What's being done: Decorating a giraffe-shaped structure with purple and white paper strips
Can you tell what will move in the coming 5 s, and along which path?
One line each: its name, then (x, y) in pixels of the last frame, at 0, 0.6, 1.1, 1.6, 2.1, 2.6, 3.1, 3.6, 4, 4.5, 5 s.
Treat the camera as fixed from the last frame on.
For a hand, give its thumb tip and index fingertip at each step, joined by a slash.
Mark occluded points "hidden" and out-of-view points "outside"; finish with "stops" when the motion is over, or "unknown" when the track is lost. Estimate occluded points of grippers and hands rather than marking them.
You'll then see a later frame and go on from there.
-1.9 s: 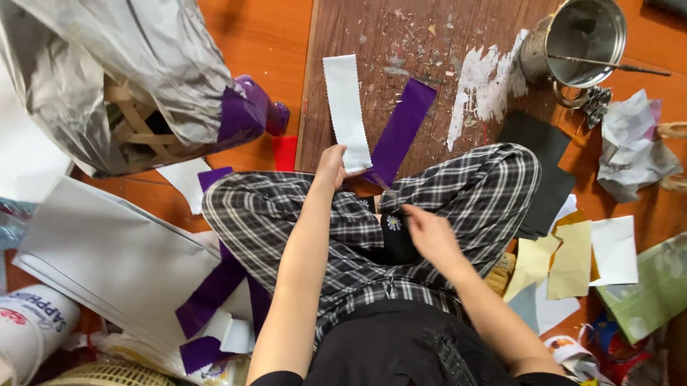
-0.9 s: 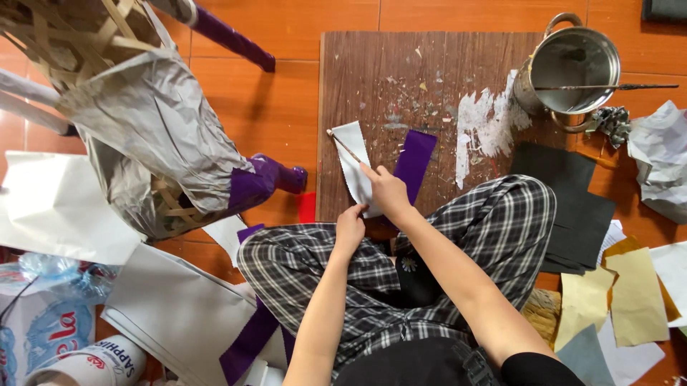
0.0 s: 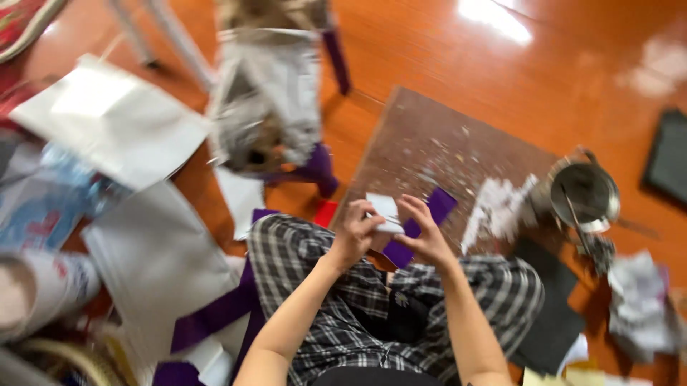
purple paper strip with white back: (383, 212) (282, 181) (295, 174) (293, 172) (298, 172) (297, 181) (291, 179) (285, 177) (282, 184) (278, 156) (278, 156)
left hand: (374, 228)/(383, 225) (207, 183)/(229, 179) (213, 138)/(232, 150) (221, 142)/(237, 147) (229, 141)/(241, 148) (232, 132)/(242, 146) (213, 161)/(219, 147) (232, 165)/(236, 127) (225, 158)/(240, 121) (314, 207)/(316, 193) (379, 236)/(403, 229)
right hand: (393, 239)/(398, 203) (355, 172)/(350, 173) (353, 147)/(343, 154) (350, 141)/(344, 151) (351, 143)/(345, 151) (346, 147)/(348, 112) (341, 169)/(350, 126) (327, 174)/(342, 132) (329, 175)/(338, 132) (390, 252)/(397, 235) (395, 258)/(396, 244)

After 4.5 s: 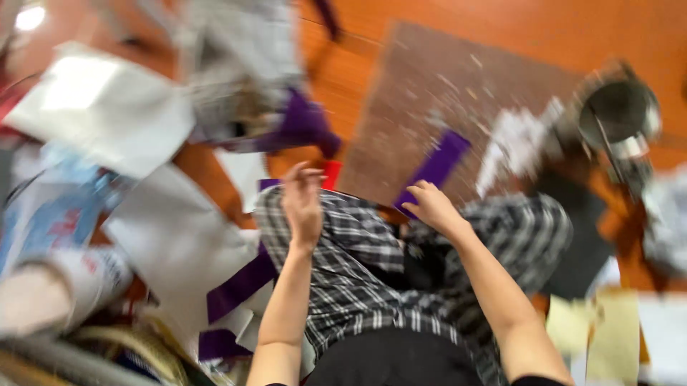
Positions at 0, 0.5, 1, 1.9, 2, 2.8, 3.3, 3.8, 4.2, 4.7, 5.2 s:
purple paper strip with white back: (434, 172) (438, 171) (425, 178) (401, 151) (400, 152) (399, 147) (394, 155) (390, 156) (393, 147) (399, 152) (293, 185)
thin glue brush: (604, 145) (604, 145) (638, 104) (548, 115) (510, 143) (424, 207) (417, 147) (401, 132) (552, 133) (607, 138) (607, 138)
left hand: (306, 179)/(306, 163) (386, 192)/(411, 181) (404, 190)/(403, 178) (386, 162)/(389, 163) (387, 162)/(389, 165) (389, 168)/(385, 171) (385, 174)/(386, 176) (383, 174)/(385, 177) (378, 195)/(395, 177) (401, 186)/(401, 187) (234, 207)/(231, 207)
right hand: (400, 207)/(405, 187) (407, 211)/(406, 196) (579, 134)/(595, 127) (548, 154)/(542, 145) (502, 164)/(501, 149) (441, 246)/(434, 234) (427, 194)/(424, 165) (407, 168)/(406, 144) (558, 134)/(561, 124) (422, 193)/(427, 158) (351, 166)/(347, 163)

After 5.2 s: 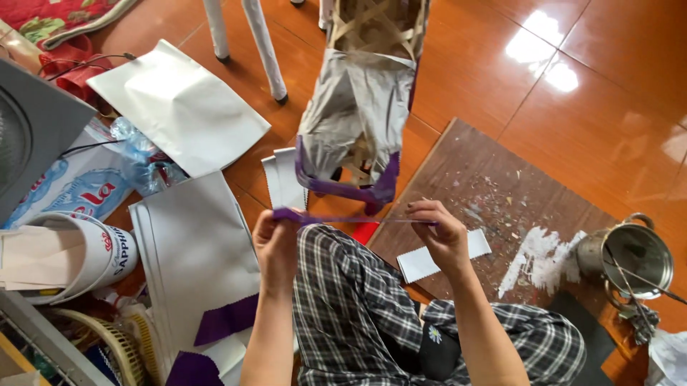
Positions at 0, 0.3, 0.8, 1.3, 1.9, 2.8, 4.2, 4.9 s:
purple paper strip with white back: (354, 220) (340, 187) (351, 173) (351, 172) (356, 173) (352, 172) (314, 173) (314, 173)
purple paper strip with white back: hidden hidden hidden hidden hidden hidden (430, 251) (420, 232)
thin glue brush: (624, 281) (624, 281) (624, 281) hidden hidden hidden (628, 279) (564, 258)
left hand: (294, 219)/(293, 218) (260, 180)/(263, 178) (290, 147)/(297, 149) (289, 149)/(300, 150) (291, 148)/(295, 135) (295, 157)/(307, 128) (408, 260)/(407, 243) (414, 259)/(402, 241)
right hand: (408, 222)/(407, 219) (404, 197)/(400, 195) (401, 179)/(400, 180) (410, 170)/(401, 183) (408, 179)/(422, 150) (397, 175)/(401, 141) (597, 302)/(601, 292) (555, 285)/(550, 276)

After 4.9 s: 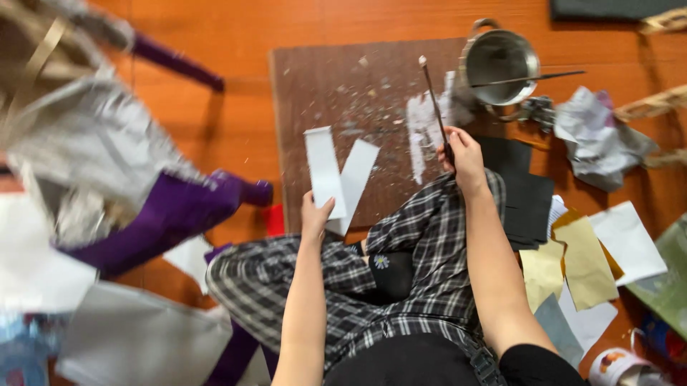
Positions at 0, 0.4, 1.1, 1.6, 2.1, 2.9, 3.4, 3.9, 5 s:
purple paper strip with white back: (324, 172) (320, 171) (321, 174) (320, 175) (315, 180) (324, 188) (326, 200) (314, 239) (124, 233)
thin glue brush: (437, 110) (313, 158) (342, 241) (350, 214) (311, 162) (455, 110) (487, 129) (487, 129) hidden
left hand: (336, 198)/(318, 190) (328, 196)/(317, 193) (314, 196)/(320, 195) (313, 197)/(319, 194) (316, 200)/(315, 198) (325, 211)/(316, 208) (328, 215)/(323, 216) (328, 263)/(293, 239) outside/(49, 287)
right hand: (452, 134)/(445, 128) (350, 178)/(337, 166) (377, 268)/(366, 253) (377, 244)/(366, 229) (333, 187)/(325, 170) (453, 108)/(457, 106) (421, 169)/(413, 160) (325, 240)/(320, 241) (195, 203)/(202, 233)

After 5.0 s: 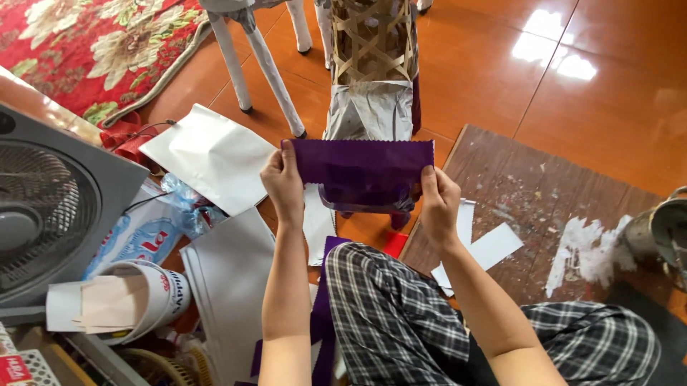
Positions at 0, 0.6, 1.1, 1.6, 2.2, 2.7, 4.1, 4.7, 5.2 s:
purple paper strip with white back: (362, 163) (367, 171) (363, 175) (350, 165) (347, 167) (341, 149) stops
purple paper strip with white back: (464, 223) (464, 223) (464, 223) (464, 223) (464, 223) (464, 223) (428, 227) (424, 231) (427, 225)
thin glue brush: hidden hidden hidden hidden hidden hidden (595, 211) (437, 202) (450, 262)
left hand: (284, 141)/(299, 169) (311, 142)/(315, 158) (312, 145)/(326, 148) (291, 160)/(304, 135) (291, 160)/(307, 139) (393, 219)/(395, 215) (431, 242)/(421, 240) (420, 249)/(414, 250) (423, 236)/(414, 241)
right hand: (430, 166)/(413, 191) (419, 170)/(409, 186) (410, 170)/(415, 151) (367, 187)/(397, 137) (362, 185)/(389, 137) (445, 253)/(446, 243) (583, 252)/(579, 240) (458, 258)/(446, 238) (470, 321)/(460, 307)

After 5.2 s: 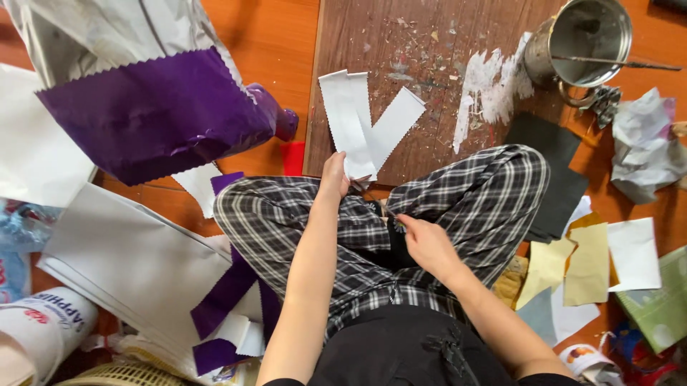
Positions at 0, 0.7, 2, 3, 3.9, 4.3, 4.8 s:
purple paper strip with white back: (346, 124) (344, 137) (369, 172) (230, 200) (206, 122) (201, 118) (197, 121)
thin glue brush: (382, 206) (386, 112) outside stops
left hand: (345, 144)/(338, 148) (337, 156)/(337, 156) (353, 173)/(330, 144) (129, 205)/(126, 204) (134, 143)/(131, 111) (124, 152)/(140, 115) (141, 153)/(160, 129)
right hand: (414, 229)/(402, 215) (379, 154)/(369, 129) (383, 170)/(375, 168) (326, 145)/(323, 143) (278, 96)/(288, 118) (280, 101)/(286, 57) (278, 121)/(253, 68)

